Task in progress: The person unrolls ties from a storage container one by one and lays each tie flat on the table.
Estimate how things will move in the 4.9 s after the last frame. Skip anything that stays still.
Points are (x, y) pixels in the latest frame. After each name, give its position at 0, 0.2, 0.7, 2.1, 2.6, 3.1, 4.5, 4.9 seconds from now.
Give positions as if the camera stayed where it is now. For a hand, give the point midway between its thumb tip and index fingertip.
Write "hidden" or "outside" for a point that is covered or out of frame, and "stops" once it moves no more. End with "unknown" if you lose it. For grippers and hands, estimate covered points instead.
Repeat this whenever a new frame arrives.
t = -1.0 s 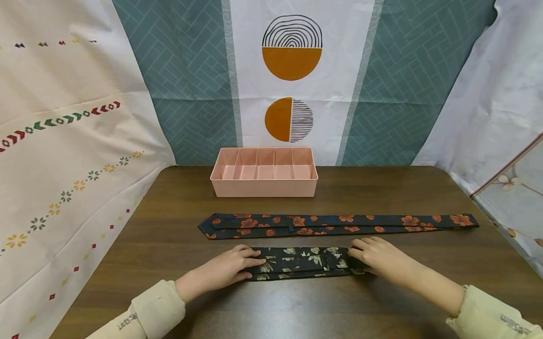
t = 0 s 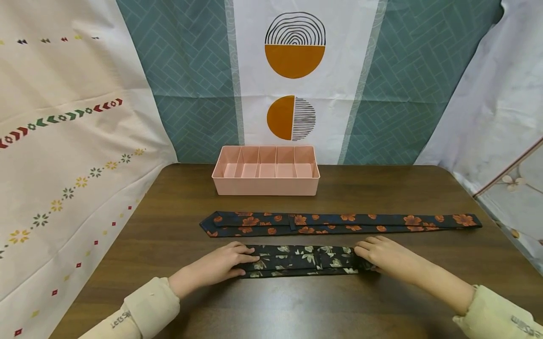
right hand: (361, 261) (361, 260) (362, 261) (371, 265) (373, 266) (378, 264) (384, 264) (385, 265)

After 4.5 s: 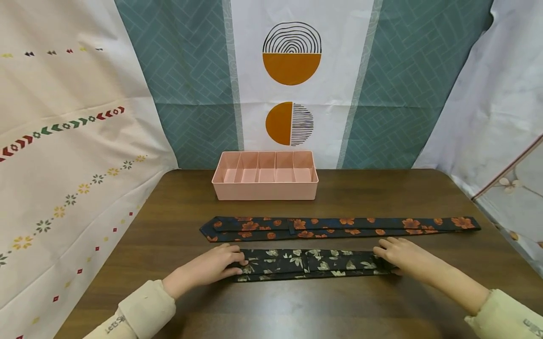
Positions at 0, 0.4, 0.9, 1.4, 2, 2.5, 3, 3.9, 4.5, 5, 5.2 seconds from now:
black tie with pale green floral pattern: (312, 264) (312, 263) (312, 262) (313, 262) (314, 260) (315, 260) (318, 260) (319, 260) stops
right hand: (383, 266) (384, 267) (384, 267) (387, 265) (389, 263) (395, 262) (400, 266) (408, 262) (411, 262) (416, 261) (418, 262)

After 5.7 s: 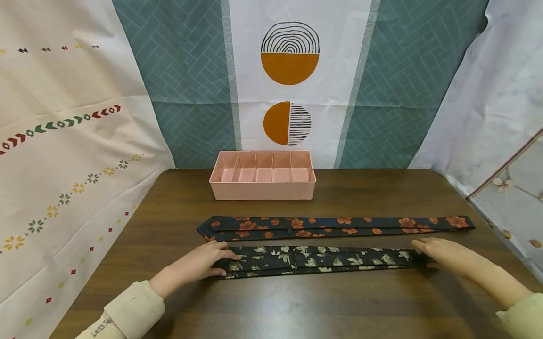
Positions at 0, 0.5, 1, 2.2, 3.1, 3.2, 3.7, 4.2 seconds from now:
black tie with pale green floral pattern: (322, 260) (325, 260) (326, 259) (330, 259) (332, 260) stops
right hand: (420, 261) (425, 260) (431, 259) (443, 256) (448, 254) (450, 255) (459, 258) (459, 252)

